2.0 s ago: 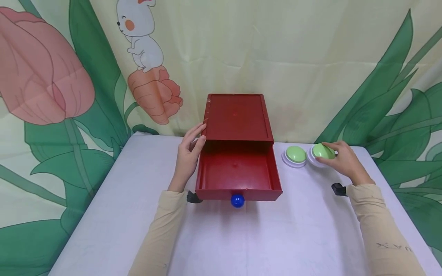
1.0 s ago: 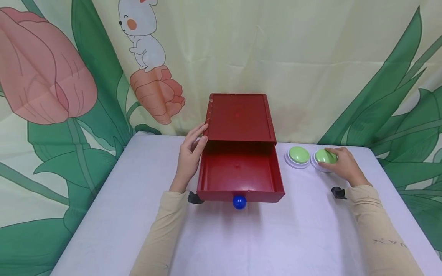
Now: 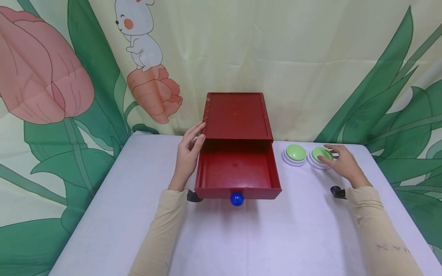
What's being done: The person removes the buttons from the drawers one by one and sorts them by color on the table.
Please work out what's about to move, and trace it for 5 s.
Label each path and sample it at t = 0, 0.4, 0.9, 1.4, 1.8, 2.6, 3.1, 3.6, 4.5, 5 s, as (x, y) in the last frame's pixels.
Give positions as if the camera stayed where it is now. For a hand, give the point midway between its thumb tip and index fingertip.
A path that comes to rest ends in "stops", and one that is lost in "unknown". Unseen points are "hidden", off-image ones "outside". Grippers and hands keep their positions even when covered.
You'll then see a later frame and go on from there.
right hand: (325, 152) (322, 151) (317, 152) (309, 155) (302, 159) (286, 176) (270, 190) (264, 196) (252, 205) (248, 207)

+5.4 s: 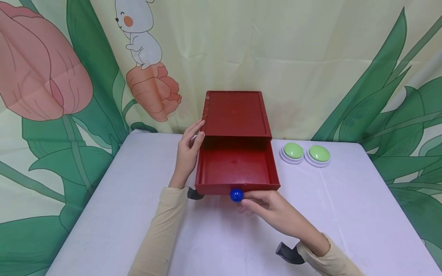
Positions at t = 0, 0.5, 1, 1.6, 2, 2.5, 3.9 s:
red drawer with blue knob: (237, 168) (236, 168) (236, 167) (236, 164) (236, 161) (235, 156) (236, 150)
right hand: (242, 203) (237, 200) (236, 199) (235, 191) (234, 186) (233, 178) (234, 162)

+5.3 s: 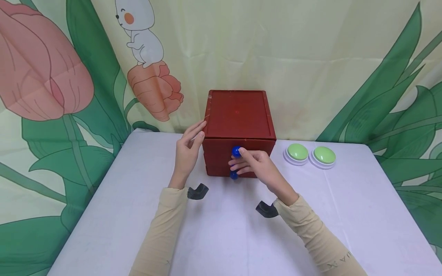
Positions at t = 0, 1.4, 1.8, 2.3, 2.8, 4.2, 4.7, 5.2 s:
right hand: (237, 155) (246, 158) (246, 163) (238, 165) (236, 167) (236, 178) (237, 182) (237, 186)

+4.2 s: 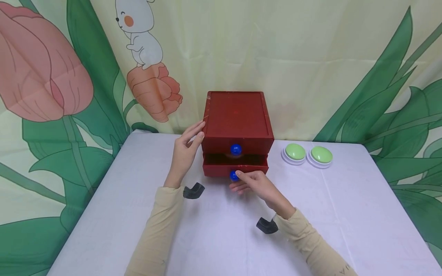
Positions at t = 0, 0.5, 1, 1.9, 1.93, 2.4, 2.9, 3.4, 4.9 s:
red drawer with blue knob: (235, 166) (236, 167) (236, 169) (236, 173) (236, 173) (236, 176) (236, 177) (236, 178) (235, 184)
right hand: (235, 178) (236, 181) (236, 185) (236, 193) (236, 193) (236, 198) (237, 201) (237, 203) (236, 215)

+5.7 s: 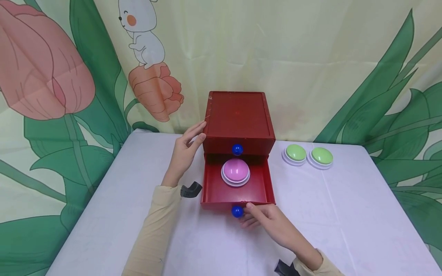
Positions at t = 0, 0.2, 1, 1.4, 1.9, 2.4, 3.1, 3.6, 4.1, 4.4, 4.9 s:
right hand: (245, 211) (248, 208) (253, 199) (253, 188) (251, 179) (247, 175) (242, 175) (240, 176) (237, 175) (237, 175) (239, 178)

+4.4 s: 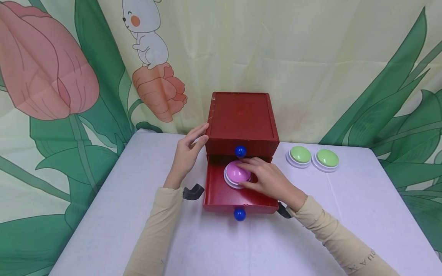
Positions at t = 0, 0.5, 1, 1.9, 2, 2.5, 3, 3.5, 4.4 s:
pink button with white base: (238, 174) (239, 177) (245, 178) (257, 177) (257, 177) (265, 175) (274, 173) (283, 172) (297, 172)
right hand: (240, 177) (242, 180) (247, 181) (260, 181) (261, 181) (270, 179) (279, 177) (289, 175) (301, 174)

